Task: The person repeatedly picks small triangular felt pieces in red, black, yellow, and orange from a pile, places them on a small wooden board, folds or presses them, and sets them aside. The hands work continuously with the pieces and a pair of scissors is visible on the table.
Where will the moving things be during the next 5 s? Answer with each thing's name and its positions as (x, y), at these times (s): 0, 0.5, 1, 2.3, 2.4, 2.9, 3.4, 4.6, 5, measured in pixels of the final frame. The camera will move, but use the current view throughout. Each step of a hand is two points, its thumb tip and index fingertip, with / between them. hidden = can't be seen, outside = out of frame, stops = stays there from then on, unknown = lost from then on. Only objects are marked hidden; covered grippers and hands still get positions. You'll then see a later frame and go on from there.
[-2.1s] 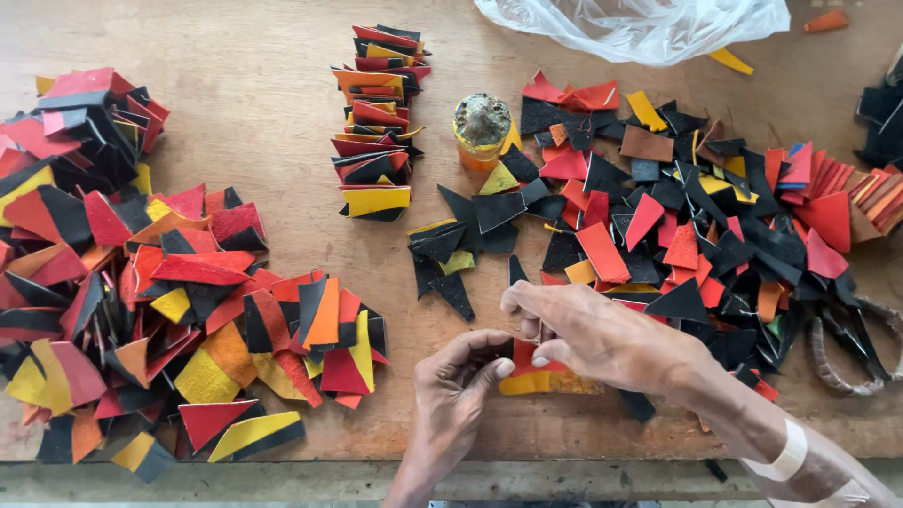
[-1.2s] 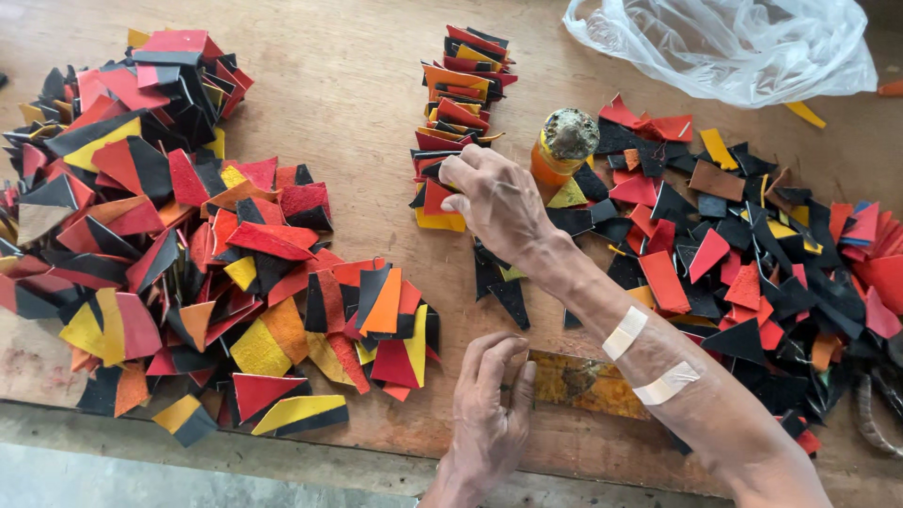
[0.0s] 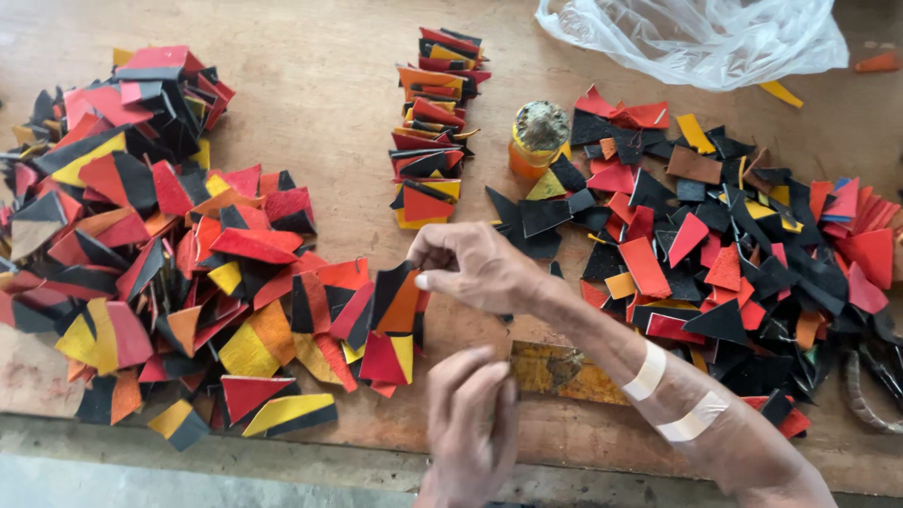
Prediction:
orange and black patch: (397, 298) (460, 309) (538, 390) (576, 381) (578, 382) (578, 380) stops
red and black patch: hidden (448, 315) (407, 347) (384, 349) stops
red rectangular piece: (645, 267) (645, 267) (645, 267) (645, 267) (645, 267) (645, 267) (645, 267) (645, 267) (688, 244)
pink-red tapered piece: (687, 237) (687, 237) (687, 237) (687, 237) (687, 237) (687, 237) (687, 237) (709, 210) (703, 213)
left hand: (503, 383)/(493, 366) (447, 342)/(437, 297) (393, 339)/(391, 331) (520, 408)/(528, 365) (518, 409)/(526, 364) (534, 433)/(542, 386) (577, 469)/(568, 399) stops
right hand: (421, 279)/(417, 264) (473, 319)/(474, 304) (535, 378)/(528, 362) (595, 420)/(594, 362) (593, 420)/(595, 363) (590, 420)/(595, 364) (600, 429)/(601, 359) (708, 256)/(696, 232) (669, 250)/(671, 213)

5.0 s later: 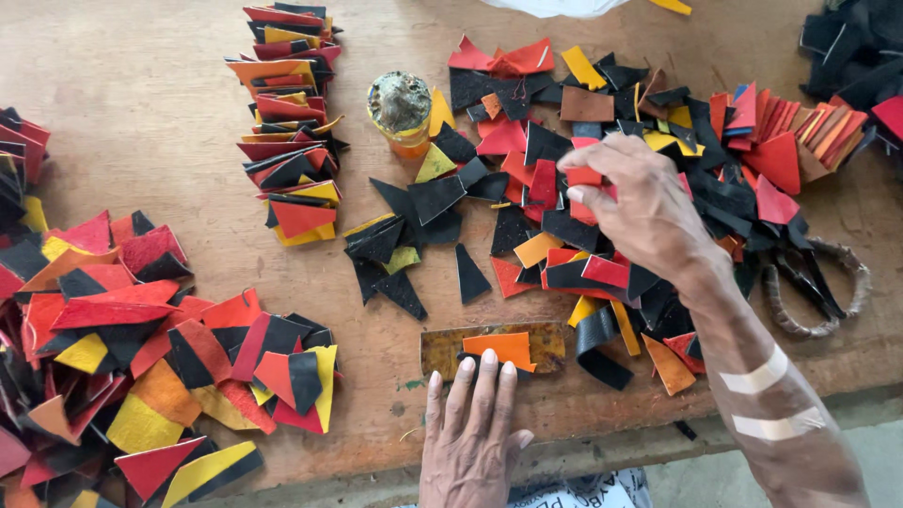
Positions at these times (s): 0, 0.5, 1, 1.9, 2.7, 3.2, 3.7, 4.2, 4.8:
orange and black patch: (498, 353) (498, 353) (498, 353) (498, 353) (502, 366) (479, 363) (412, 313) (296, 228) (300, 177)
red rectangular piece: (584, 192) (497, 323) (496, 323) (493, 328) (516, 288) (481, 346) (414, 304) (293, 220) (298, 169)
row of stacked multicolour patches: (288, 116) (288, 116) (288, 116) (288, 116) (288, 116) (288, 116) (288, 116) (292, 101) (291, 70)
left hand: (530, 435)/(506, 367) (528, 436)/(504, 368) (529, 437)/(505, 370) (501, 425)/(501, 378) (485, 373)/(474, 351) (460, 361)/(456, 331) (423, 349)/(409, 315) (442, 344)/(436, 321) (447, 344)/(440, 321)
right hand: (577, 197)/(570, 159) (509, 312)/(501, 302) (504, 311)/(494, 303) (511, 311)/(491, 305) (524, 302)/(518, 274) (491, 343)/(473, 312) (437, 309)/(421, 297) (313, 212)/(305, 200) (313, 160)/(301, 151)

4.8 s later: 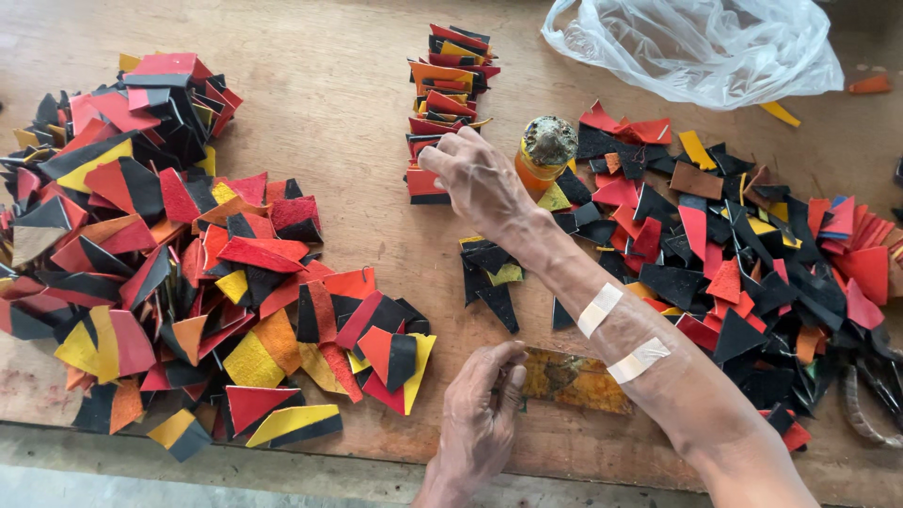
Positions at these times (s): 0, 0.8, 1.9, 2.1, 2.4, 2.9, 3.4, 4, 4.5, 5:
red and black patch: (388, 356) (387, 359) (564, 420) (559, 406) (563, 397) stops
red rectangular piece: (425, 182) (435, 209) stops
row of stacked multicolour patches: (447, 102) (445, 121) stops
left hand: (521, 370)/(519, 347) (524, 398)/(532, 381) (489, 374)/(489, 364) (515, 380)/(511, 364) (513, 383)/(510, 359) (513, 388)/(511, 360) (518, 392)/(516, 362) (514, 440)/(551, 397) (566, 492)/(553, 412) (566, 488)/(559, 413)
right hand: (435, 177)/(430, 168) (415, 370)/(389, 335) (575, 403)/(562, 389) (570, 405)/(568, 387) (571, 395)/(565, 374) (574, 393)/(566, 375) (576, 397)/(573, 381) (574, 400)/(579, 362) (638, 358)/(640, 340) (746, 318)/(762, 307)

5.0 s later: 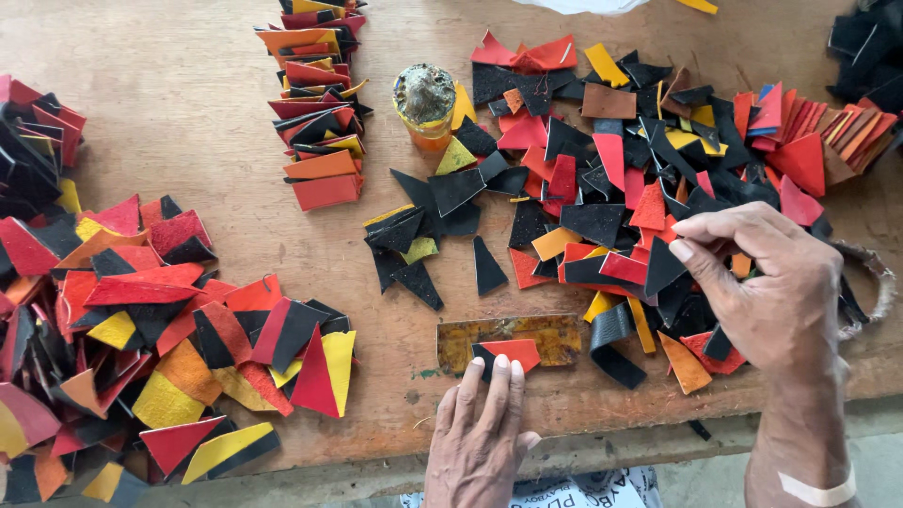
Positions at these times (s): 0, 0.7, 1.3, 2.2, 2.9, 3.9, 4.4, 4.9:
long red-orange piece: (545, 55) (545, 55) (545, 55) (545, 55) (545, 55) (540, 67) (547, 76) (581, 118)
left hand: (536, 437)/(516, 369) (525, 439)/(506, 376) (515, 446)/(501, 377) (497, 435)/(473, 383) (476, 387)/(489, 374) unknown
right hand: (675, 239)/(688, 225) (684, 249)/(695, 232) (724, 328)/(725, 306) (676, 320)/(659, 297) (687, 248)/(712, 187) (533, 182)/(527, 127) (557, 129)/(559, 104) (587, 119)/(577, 86)

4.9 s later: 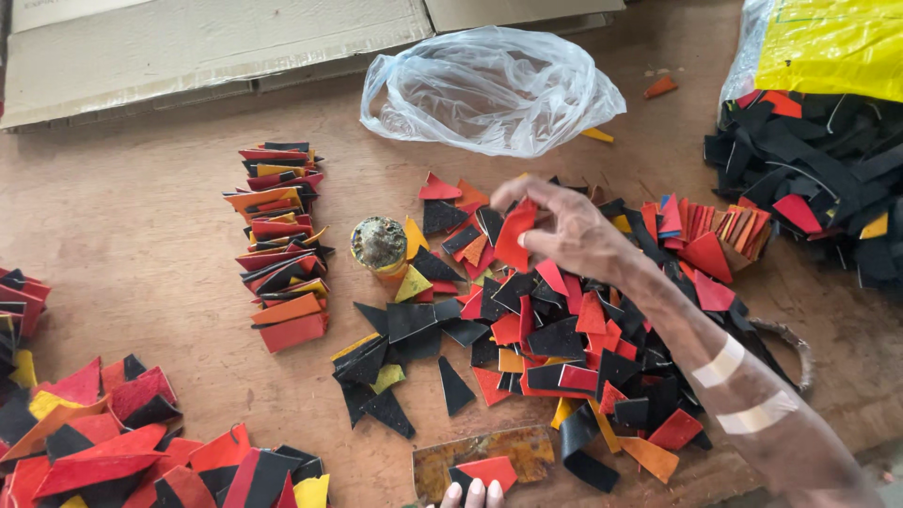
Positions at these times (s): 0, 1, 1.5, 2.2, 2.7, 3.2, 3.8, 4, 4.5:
long red-orange piece: (516, 234) (498, 387) (473, 438) stops
left hand: (488, 481)/(500, 470) outside/(496, 482) outside/(493, 478) outside/(492, 478) outside/(496, 480) outside/(494, 479) outside/(484, 484) stops
right hand: (521, 237)/(508, 210) (525, 389)/(516, 380) (493, 433)/(480, 421) (502, 435)/(479, 429) (493, 448)/(477, 431) (508, 422)/(484, 411) (524, 393)/(513, 379) (500, 438)/(492, 405) (496, 420)/(485, 400)

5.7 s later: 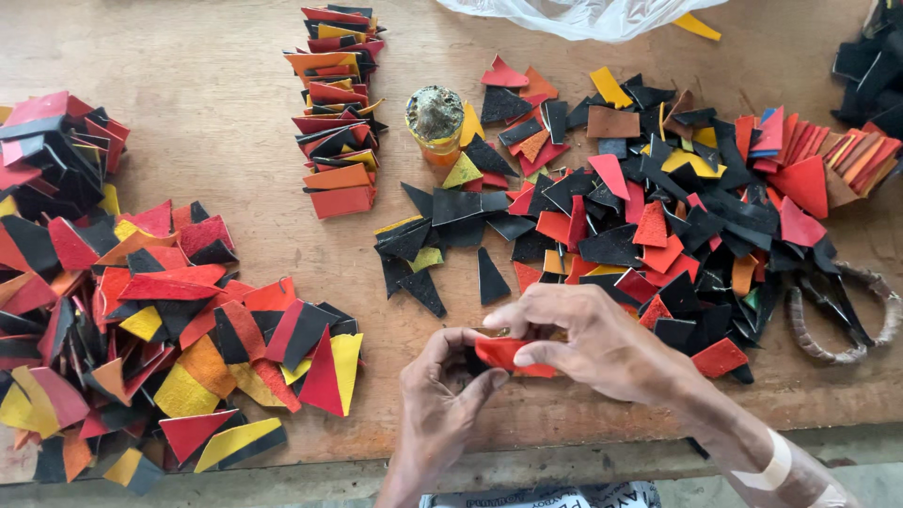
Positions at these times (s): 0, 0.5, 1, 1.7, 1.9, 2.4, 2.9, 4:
red and black patch: (497, 361) (488, 363) (482, 340) (504, 364) (509, 365) (514, 385) (514, 384) (352, 203)
long red-orange piece: (514, 354) (489, 343) (485, 325) (505, 342) (509, 341) (520, 356) (520, 354) (349, 187)
left hand: (508, 376)/(488, 343) (474, 359)/(474, 335) (464, 346)/(437, 321) (460, 373)/(489, 335) (476, 373)/(489, 331) (486, 373)/(486, 355) (485, 380)/(491, 349) (466, 369)/(464, 341)
right hand: (519, 358)/(493, 318) (496, 355)/(493, 323) (490, 335)/(492, 313) (506, 347)/(507, 339) (509, 346)/(509, 340) (521, 362)/(512, 364) (516, 358)/(511, 361) (367, 198)/(362, 168)

